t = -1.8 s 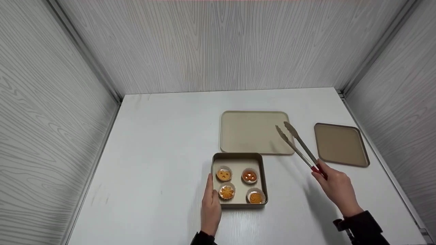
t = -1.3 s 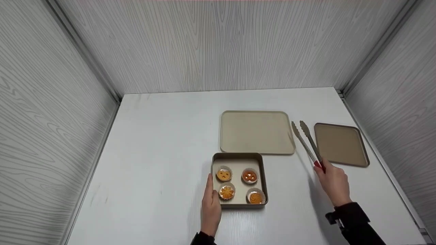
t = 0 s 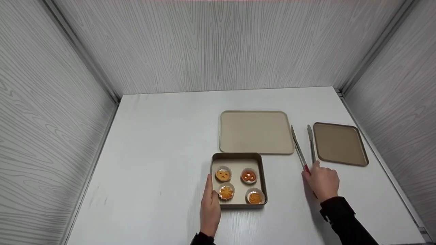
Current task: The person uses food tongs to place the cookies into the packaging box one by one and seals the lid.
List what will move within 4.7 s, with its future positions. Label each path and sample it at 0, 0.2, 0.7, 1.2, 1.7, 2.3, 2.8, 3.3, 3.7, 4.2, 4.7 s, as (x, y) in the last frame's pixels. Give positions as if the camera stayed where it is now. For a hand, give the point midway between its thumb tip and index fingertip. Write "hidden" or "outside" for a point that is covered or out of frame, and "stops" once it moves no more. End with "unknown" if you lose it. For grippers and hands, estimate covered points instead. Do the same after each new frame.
right hand: (307, 166) (306, 168) (304, 168) (307, 166) (318, 155) (324, 154) (331, 159) (337, 165) (339, 167) (339, 161) (347, 152)

